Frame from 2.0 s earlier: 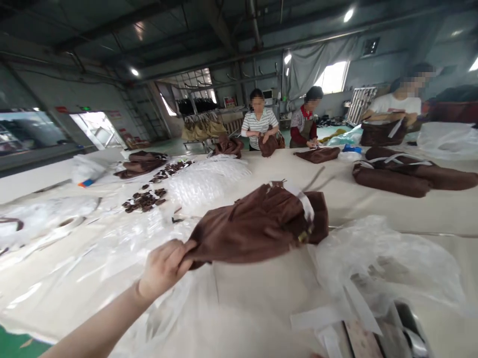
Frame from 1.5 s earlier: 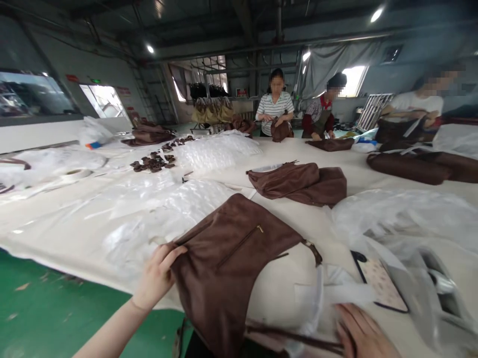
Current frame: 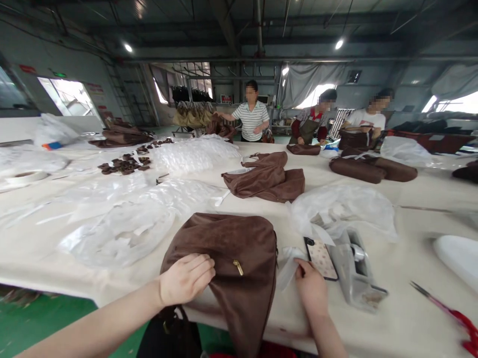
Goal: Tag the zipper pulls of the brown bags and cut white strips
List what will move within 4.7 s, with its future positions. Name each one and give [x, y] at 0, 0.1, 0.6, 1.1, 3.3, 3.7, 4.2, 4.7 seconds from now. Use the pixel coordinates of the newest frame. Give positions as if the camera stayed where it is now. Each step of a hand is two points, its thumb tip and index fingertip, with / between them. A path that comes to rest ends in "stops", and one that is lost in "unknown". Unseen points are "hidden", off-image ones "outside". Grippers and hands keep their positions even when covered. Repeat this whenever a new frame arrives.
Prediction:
small white paper piece: hidden hidden hidden hidden [289, 271] [232, 292] stops
long white paper strip: [290, 265] [289, 267] [312, 279] [305, 255] hidden [307, 285] stops
left hand: [206, 273]/[215, 273] [207, 280]/[215, 280] [200, 308]/[217, 296] [211, 307]/[223, 296] unknown
right hand: [300, 267]/[294, 260] [302, 268]/[297, 260] [319, 268]/[308, 260] [301, 263]/[299, 266] [290, 277]/[287, 273] [249, 311]/[239, 304] [249, 280]/[247, 282] [239, 280]/[237, 288]

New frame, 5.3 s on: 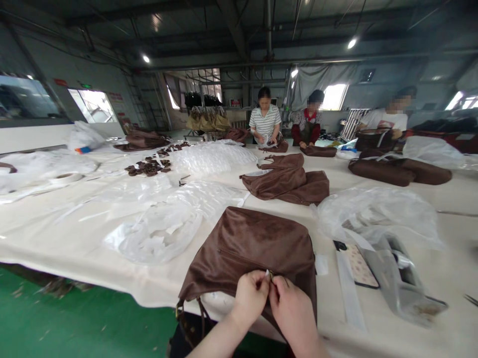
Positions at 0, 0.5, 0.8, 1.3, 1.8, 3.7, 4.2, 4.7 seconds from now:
piece of clear tape: hidden hidden hidden hidden hidden hidden [430, 316] [401, 325]
left hand: [269, 276]/[273, 290] [269, 277]/[272, 285] [266, 278]/[272, 285] [265, 282]/[273, 276] [266, 278]/[273, 282] unknown
right hand: [277, 286]/[274, 290] [278, 283]/[274, 293] [270, 278]/[269, 285] [276, 274]/[271, 280] [270, 274]/[268, 288] [437, 291]/[427, 291] [438, 318]/[427, 320] [404, 324]/[403, 324]

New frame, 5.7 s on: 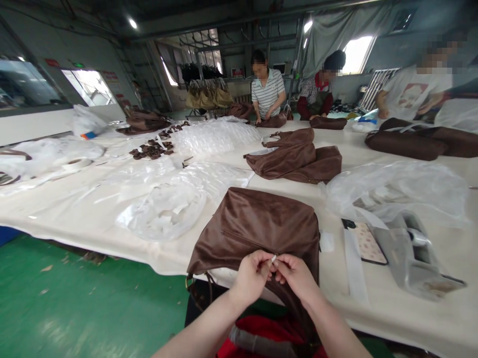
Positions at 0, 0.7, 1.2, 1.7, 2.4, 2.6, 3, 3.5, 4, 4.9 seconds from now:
small white paper piece: [273, 260] [274, 265] [276, 262] [276, 260] [278, 261] [275, 263] [279, 259] [280, 249] [281, 249] hidden
left hand: [271, 262]/[276, 262] [270, 273]/[275, 261] [273, 267]/[279, 264] [268, 273]/[278, 260] [269, 257]/[275, 258] [280, 253]/[277, 247] [277, 251]/[276, 249] [278, 249]/[276, 250] [279, 247]/[276, 248] [283, 245]/[281, 237]
right hand: [272, 260]/[271, 268] [278, 264]/[281, 273] [279, 263]/[278, 273] [280, 263]/[276, 270] [277, 266]/[275, 275] [279, 265]/[271, 264] [283, 262]/[277, 265] [285, 250]/[286, 260] [285, 259]/[286, 264] [285, 260]/[282, 265]

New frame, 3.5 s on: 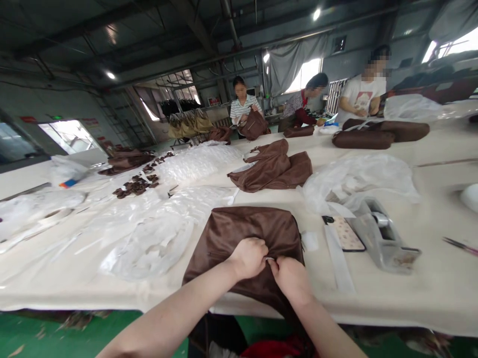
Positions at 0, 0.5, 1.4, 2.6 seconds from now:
left hand: [265, 260]/[263, 261] [266, 258]/[263, 259] [270, 255]/[267, 247] [251, 282]/[242, 232]
right hand: [272, 259]/[276, 269] [274, 268]/[276, 273] [275, 269]/[273, 275] [269, 260]/[269, 260]

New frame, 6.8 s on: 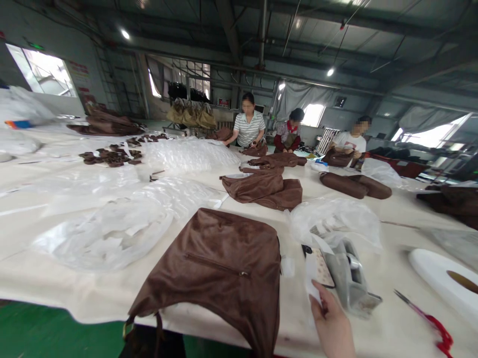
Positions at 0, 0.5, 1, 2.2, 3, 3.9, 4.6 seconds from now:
brown shoulder bag with gold zipper: [224, 266] [224, 266] [224, 266] [224, 266] [243, 311] [233, 303] [239, 300]
long white paper strip: [312, 278] [182, 357] outside [206, 313] outside outside outside

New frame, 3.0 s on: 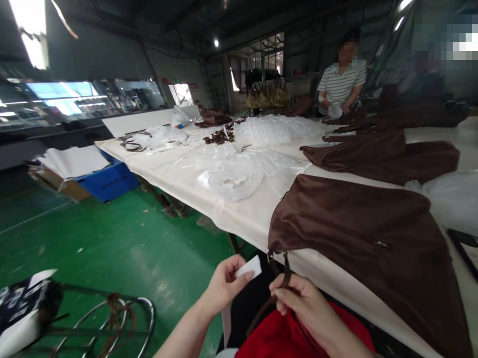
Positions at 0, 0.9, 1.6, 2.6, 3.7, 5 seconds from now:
brown shoulder bag with gold zipper: [362, 239] [342, 234] [351, 233] [362, 231] [364, 230] [359, 232]
long white paper strip: [245, 272] [229, 301] [248, 295] [257, 295] [268, 282] [282, 257]
left hand: [254, 272]/[244, 279] [230, 301]/[228, 315] [252, 297]/[246, 307] [268, 272]/[258, 293] [283, 253]/[282, 266] [277, 270]/[282, 258]
right hand: [276, 290]/[271, 290] [276, 270]/[279, 271] [263, 286]/[265, 288] [280, 264]/[276, 268] [287, 255]/[280, 257] [282, 257]/[283, 272]

